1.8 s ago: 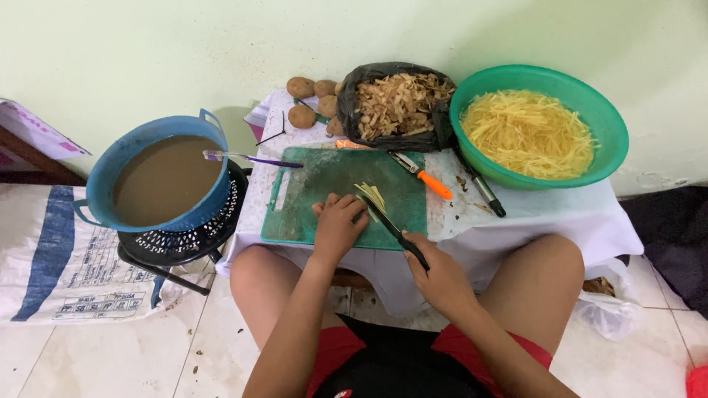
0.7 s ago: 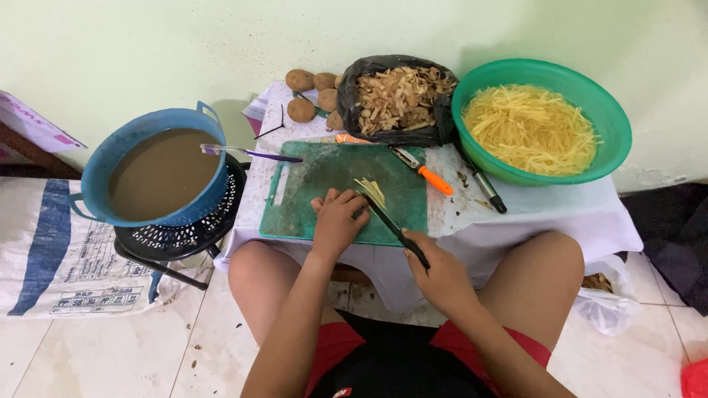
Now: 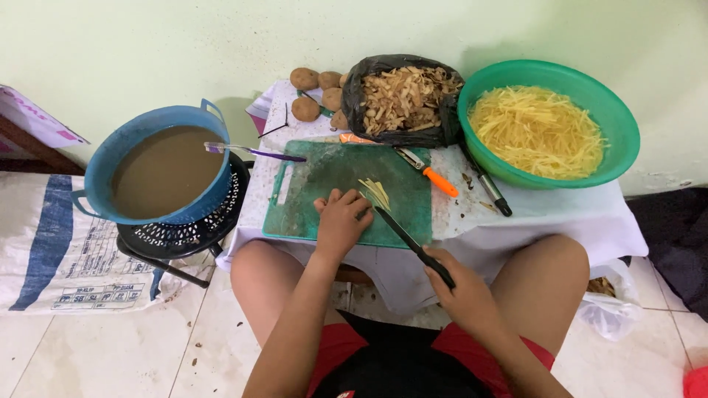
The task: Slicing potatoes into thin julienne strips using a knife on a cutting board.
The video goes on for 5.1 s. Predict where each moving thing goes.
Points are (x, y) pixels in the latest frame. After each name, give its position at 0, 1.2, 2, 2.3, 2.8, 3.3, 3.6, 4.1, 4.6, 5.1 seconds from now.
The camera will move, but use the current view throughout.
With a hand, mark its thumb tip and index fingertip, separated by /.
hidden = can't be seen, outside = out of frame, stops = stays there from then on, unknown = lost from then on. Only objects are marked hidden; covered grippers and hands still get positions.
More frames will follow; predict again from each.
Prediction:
black-handled kitchen knife: (415, 245) (385, 217) (408, 232) (438, 254) (404, 226) (391, 222) (381, 214) (424, 247) (408, 231) (422, 216)
left hand: (370, 207)/(370, 211) (369, 204)/(370, 209) (369, 209)/(369, 210) (363, 208)/(361, 206) (355, 204)/(357, 200) (358, 206)/(363, 199) (358, 203)/(364, 199) (363, 210)/(363, 202) (362, 205)/(367, 199) (367, 214)/(369, 216)
right hand: (432, 266)/(427, 251) (401, 234)/(397, 221) (427, 251)/(423, 237) (461, 281)/(454, 257) (422, 246)/(415, 233) (407, 239)/(401, 226) (396, 233)/(393, 219) (443, 275)/(438, 251) (423, 252)/(421, 238) (438, 234)/(434, 220)

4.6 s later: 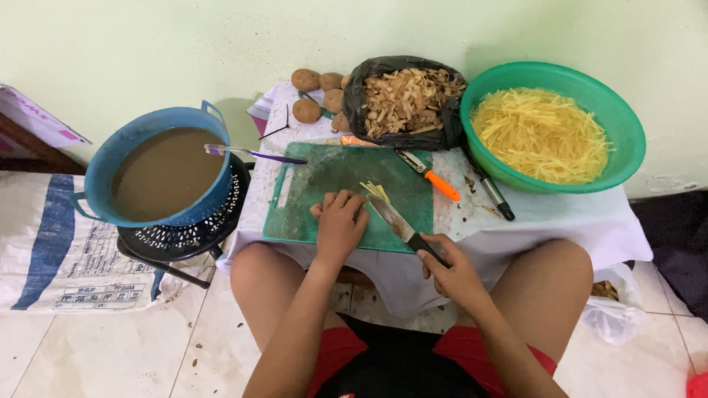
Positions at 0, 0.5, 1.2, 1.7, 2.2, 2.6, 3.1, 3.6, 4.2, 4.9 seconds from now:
black-handled kitchen knife: (408, 232) (423, 217) (412, 240) (412, 233) (438, 213) (547, 124) (597, 147) (561, 150) (520, 175) (423, 228)
bunch of julienned potato strips: (376, 192) (376, 192) (379, 200) (382, 198) (403, 172) (526, 84) hidden hidden hidden hidden
left hand: (362, 206)/(367, 200) (367, 214)/(369, 216) (365, 213)/(376, 208) (357, 209)/(367, 203) (356, 209)/(366, 205) (354, 212)/(359, 205) (356, 211)/(359, 205) (358, 213)/(361, 206) (358, 212)/(363, 205) (367, 214)/(377, 198)
right hand: (423, 253)/(422, 238) (439, 236)/(435, 221) (426, 255)/(424, 245) (428, 246)/(425, 238) (459, 229)/(453, 217) (561, 149)/(566, 137) (614, 177)/(613, 150) (577, 171)/(575, 153) (534, 200)/(530, 174) (443, 241)/(438, 230)

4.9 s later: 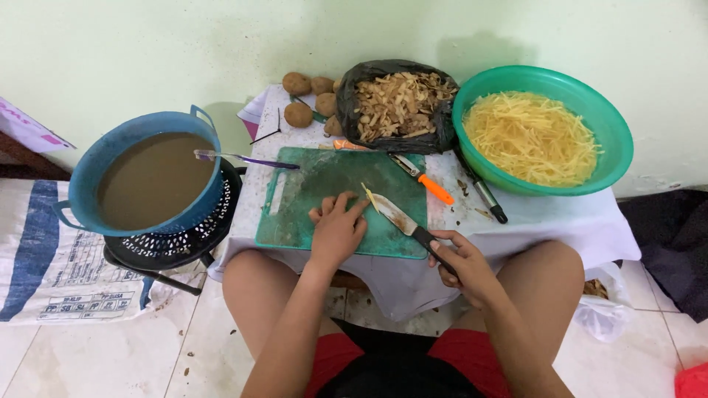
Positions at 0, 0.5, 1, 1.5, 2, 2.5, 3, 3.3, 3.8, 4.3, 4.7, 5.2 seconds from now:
black-handled kitchen knife: (414, 230) (490, 172) (554, 146) (371, 187) (320, 186) (313, 194) stops
purple toothbrush: (247, 160) (247, 160) (247, 160) (247, 160) (247, 160) (240, 168) (244, 176) (247, 179) (243, 181) (236, 173) (218, 176) (186, 190)
wet yellow-brown potato: hidden hidden hidden hidden hidden hidden hidden hidden (164, 186) (149, 204) (129, 188) (135, 193)
few thin potato strips: (370, 196) (447, 123) hidden hidden hidden hidden hidden hidden hidden hidden hidden hidden
left hand: (360, 217)/(369, 201) (349, 216)/(350, 197) (349, 216)/(347, 199) (275, 202)/(272, 190) (155, 197)/(136, 191) (177, 225)/(172, 218) (161, 193)/(145, 169) (176, 193)/(165, 170) (179, 202)/(159, 177) (143, 185)/(143, 186) (92, 162)/(107, 168) (93, 170)/(126, 176)
right hand: (434, 243)/(430, 233) (518, 192)/(511, 182) (565, 173)/(566, 149) (399, 200)/(383, 184) (346, 197)/(338, 180) (260, 189)/(251, 178) (262, 186)/(256, 176) (257, 185)/(252, 173) (254, 186)/(251, 180) (246, 180)/(243, 176) (226, 193)/(223, 190) (190, 200)/(182, 192)

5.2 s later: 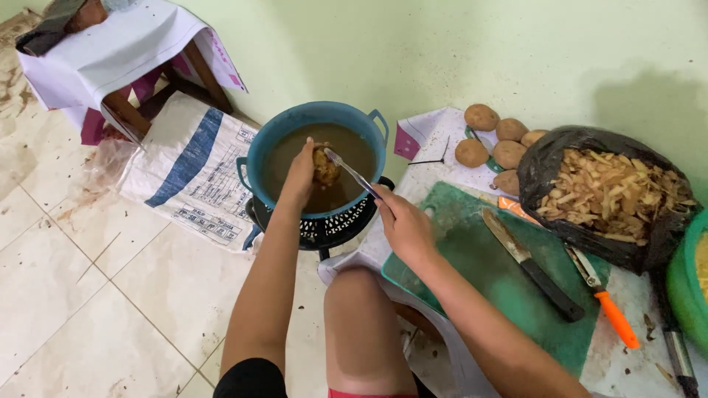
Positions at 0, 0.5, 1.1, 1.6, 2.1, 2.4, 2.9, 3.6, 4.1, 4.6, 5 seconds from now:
purple toothbrush: (357, 177) (344, 160) (355, 173) (362, 180) (360, 181) (360, 171) (371, 156) (370, 163) (352, 160) (354, 162) (357, 168)
wet yellow-brown potato: (325, 166) (328, 169) (327, 170) (329, 165) (326, 165) (327, 167) (327, 165) (324, 151) (335, 169) stops
left hand: (310, 136)/(324, 147) (306, 137)/(315, 154) (321, 136)/(320, 142) (315, 135)/(311, 142) (312, 138)/(306, 143) (311, 140)/(309, 145) (324, 149)/(312, 148) (323, 121)/(323, 129) (328, 140)/(325, 147) (324, 137)/(325, 144) (322, 140)/(329, 144)
right hand: (383, 200)/(375, 187) (367, 182)/(359, 170) (378, 194)/(368, 184) (382, 196)/(377, 190) (380, 196)/(375, 191) (380, 188)/(375, 181) (387, 177)/(384, 170) (388, 186)/(383, 173) (370, 178)/(364, 167) (369, 180)/(364, 170) (375, 187)/(369, 176)

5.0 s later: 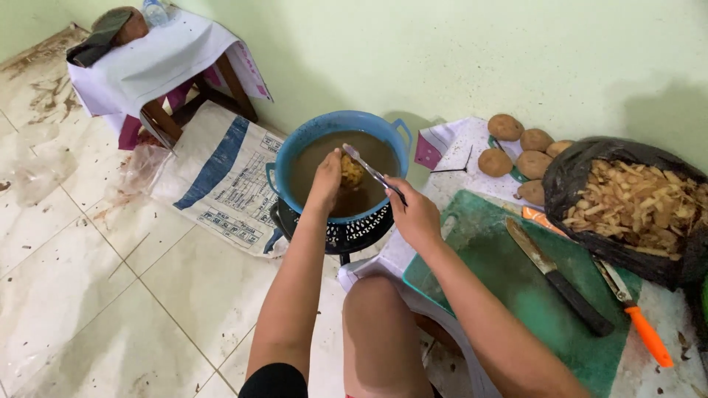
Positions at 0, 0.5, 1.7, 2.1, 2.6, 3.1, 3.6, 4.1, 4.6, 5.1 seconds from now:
purple toothbrush: (374, 174) (376, 175) (394, 165) (383, 178) (392, 177) (381, 168) (387, 159) (377, 154) (375, 153) (386, 174)
wet yellow-brown potato: (351, 169) (349, 167) (355, 160) (356, 162) (360, 156) stops
left hand: (342, 144)/(348, 149) (338, 141)/(337, 147) (354, 147)/(348, 144) (373, 175)/(352, 150) (379, 172)/(351, 147) (373, 167)/(343, 147) (371, 172)/(341, 152) (374, 172)/(345, 145) stops
right hand: (392, 192)/(387, 181) (395, 192)/(389, 181) (411, 189)/(407, 178) (402, 201)/(397, 191) (408, 196)/(403, 189) (392, 190)/(388, 184) (397, 178)/(394, 173) (386, 175)/(384, 169) (383, 176)/(381, 170) (400, 199)/(394, 191)

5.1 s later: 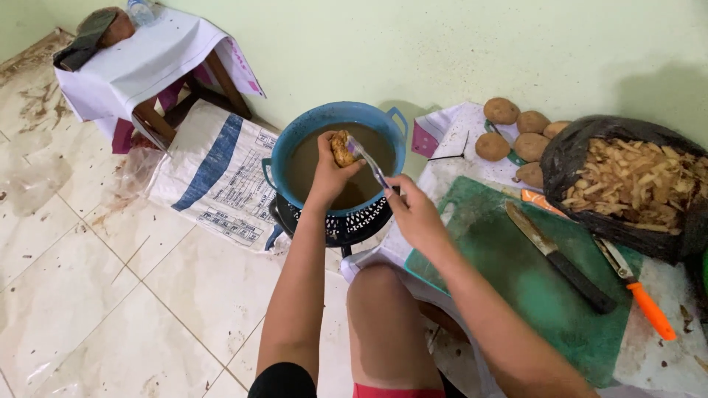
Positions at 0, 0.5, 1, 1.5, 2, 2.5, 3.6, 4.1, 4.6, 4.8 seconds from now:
purple toothbrush: (375, 168) (371, 151) (369, 152) (371, 165) (380, 167) (375, 179) (382, 181) (378, 176) (375, 174) (367, 156)
right hand: (390, 193)/(384, 185) (384, 170)/(380, 164) (384, 175)/(379, 167) (386, 186)/(381, 176) (398, 190)/(392, 181) (387, 202)/(384, 192) (392, 208)/(389, 195) (391, 198)/(388, 188) (388, 199)/(384, 189) (379, 174)/(376, 165)

